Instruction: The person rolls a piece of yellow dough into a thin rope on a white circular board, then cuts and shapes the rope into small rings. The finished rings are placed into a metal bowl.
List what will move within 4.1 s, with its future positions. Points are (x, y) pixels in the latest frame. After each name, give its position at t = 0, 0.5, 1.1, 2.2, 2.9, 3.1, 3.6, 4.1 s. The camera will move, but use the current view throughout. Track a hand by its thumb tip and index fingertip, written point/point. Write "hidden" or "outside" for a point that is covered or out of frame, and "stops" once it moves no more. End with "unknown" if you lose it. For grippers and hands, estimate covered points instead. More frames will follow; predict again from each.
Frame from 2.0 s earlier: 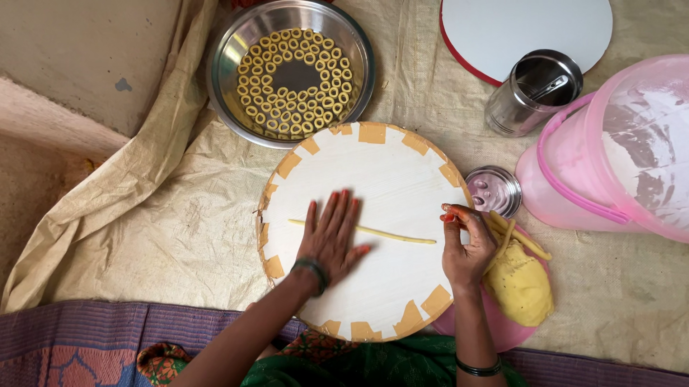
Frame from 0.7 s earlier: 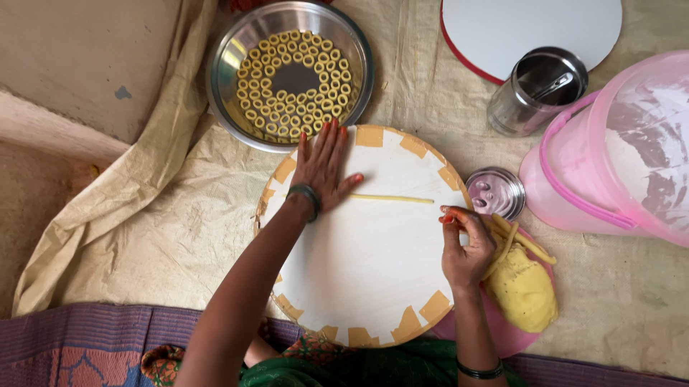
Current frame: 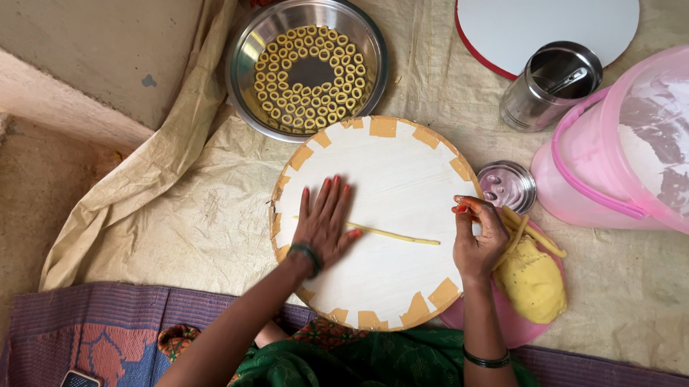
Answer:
thin yellow dough rope: (366, 229) (370, 190) (369, 210) (362, 194) (364, 226) (369, 197) (371, 221) (372, 195)
left hand: (367, 230)/(354, 186) (368, 165)/(348, 123) (413, 224)/(401, 180) (436, 196)/(428, 151) (439, 280)/(432, 230) (451, 209)/(439, 162) (452, 278)/(447, 226) (418, 194)/(407, 147)
right hand: (460, 206)/(461, 198) (458, 204)/(459, 195) (460, 207)/(460, 199) (470, 214)/(471, 202) (471, 208)/(474, 198) stops

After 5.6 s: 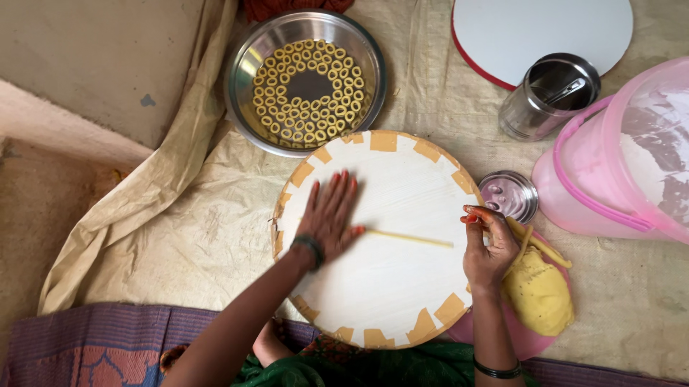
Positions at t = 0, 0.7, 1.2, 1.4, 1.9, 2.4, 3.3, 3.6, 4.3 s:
thin yellow dough rope: (375, 231) (374, 204) (375, 230) (370, 204) (367, 230) (369, 223) (366, 212) (367, 215) (371, 200)
left hand: (368, 226)/(358, 181) (366, 170)/(347, 128) (364, 212)/(349, 169) (356, 163)/(334, 125) (379, 235)/(366, 191) (414, 205)/(397, 160) (438, 206)/(421, 161) (443, 215)/(429, 169) (463, 204)/(447, 157)
right hand: (470, 218)/(471, 208) (468, 219)/(470, 211) (459, 221)/(460, 213) (460, 221)/(461, 212) (462, 221)/(463, 213) (465, 223)/(466, 215) (469, 223)/(472, 213) (473, 224)/(475, 212) (482, 226)/(489, 215)

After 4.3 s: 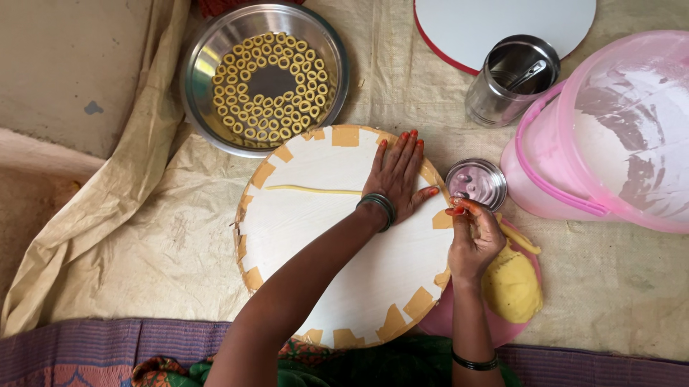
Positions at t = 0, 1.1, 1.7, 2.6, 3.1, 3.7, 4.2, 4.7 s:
thin yellow dough rope: (348, 192) (349, 213) (349, 198) (352, 199) (352, 231) (355, 198) (359, 239) (359, 194)
left hand: (438, 190)/(420, 144) (447, 247)/(438, 199) (447, 197)/(434, 149) (423, 180)/(405, 136) (393, 249)/(379, 203) (382, 159)/(363, 118) (375, 247)/(365, 201) (348, 154)/(326, 113)

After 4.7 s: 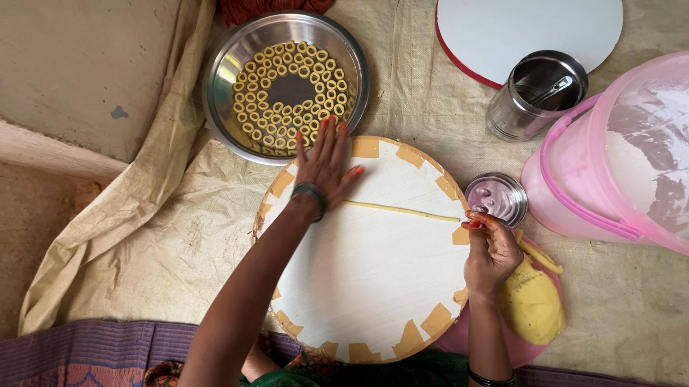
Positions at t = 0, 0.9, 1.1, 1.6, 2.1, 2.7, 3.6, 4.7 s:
thin yellow dough rope: (375, 206) (376, 201) (376, 210) (374, 245) (370, 215) (366, 225) (362, 239) (368, 221)
left hand: (366, 166)/(345, 125) (355, 161)/(331, 121) (358, 189)/(342, 147) (364, 234)/(346, 188) (361, 188)/(342, 147) (406, 212)/(385, 168) (435, 250)/(419, 201) (465, 211)/(450, 166)
right hand: (473, 225)/(478, 214) (470, 222)/(473, 211) (468, 223)/(471, 212) (469, 226)/(470, 215) (469, 225)/(473, 213) (472, 226)/(475, 214) (479, 229)/(483, 217) (496, 229)/(500, 217)

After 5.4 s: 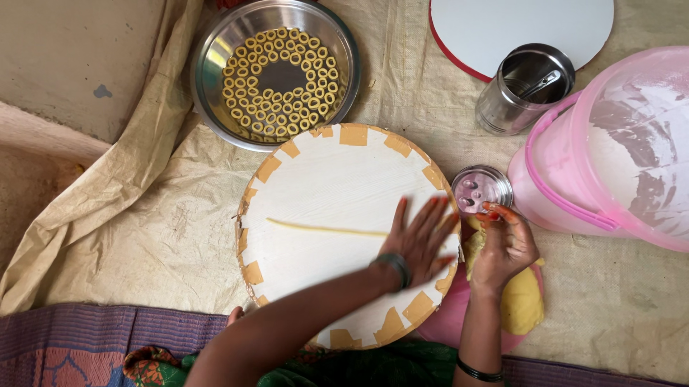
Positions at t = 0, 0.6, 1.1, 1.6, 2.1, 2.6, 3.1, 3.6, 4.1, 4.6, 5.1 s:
thin yellow dough rope: (355, 231) (355, 233) (359, 204) (356, 225) (367, 206) (355, 218) (364, 217) (359, 213) (363, 231) (365, 222) (359, 220)
left hand: (455, 258)/(456, 212) (405, 246)/(396, 199) (416, 184)/(401, 141) (369, 225)/(352, 180) (379, 193)/(366, 152) (341, 225)/(326, 182) (343, 198)/(327, 157) (334, 210)/(324, 168) (346, 206)/(330, 163) (341, 202)/(327, 161) (398, 203)/(380, 161)
right hand: (494, 216)/(496, 206) (488, 216)/(490, 207) (484, 216)/(486, 206) (475, 218)/(480, 207) (472, 217)/(476, 205) (463, 214)/(467, 202) (459, 213)/(461, 201) (458, 210)/(460, 199) (457, 212)/(459, 202) (461, 212)/(465, 200) (462, 215)/(467, 202)

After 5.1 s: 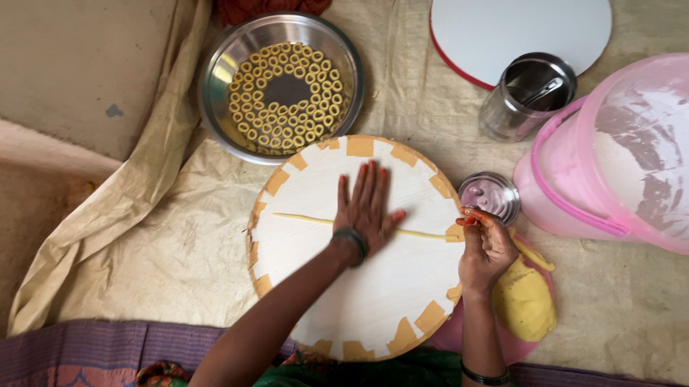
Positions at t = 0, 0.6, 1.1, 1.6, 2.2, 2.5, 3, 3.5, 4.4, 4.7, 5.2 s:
thin yellow dough rope: (366, 227) (368, 243) (368, 209) (371, 244) (370, 225) (372, 244) (369, 213) (378, 233) (368, 240) stops
left hand: (405, 209)/(387, 167) (416, 256)/(403, 208) (441, 189)/(420, 145) (453, 282)/(443, 230) (458, 244)/(447, 196) (455, 289)/(450, 237) (417, 185)/(397, 142) (375, 252)/(360, 205) (264, 281)/(235, 238) (272, 328)/(269, 277) outside/(255, 314)
right hand: (469, 222)/(474, 209) (470, 218)/(476, 206) (481, 223)/(485, 211) (482, 220)/(487, 208) (493, 221)/(498, 208) (495, 215)/(497, 207) (496, 215)/(497, 207) (489, 218)/(492, 207) (538, 307)/(538, 295) (574, 329)/(550, 308) outside/(469, 377)

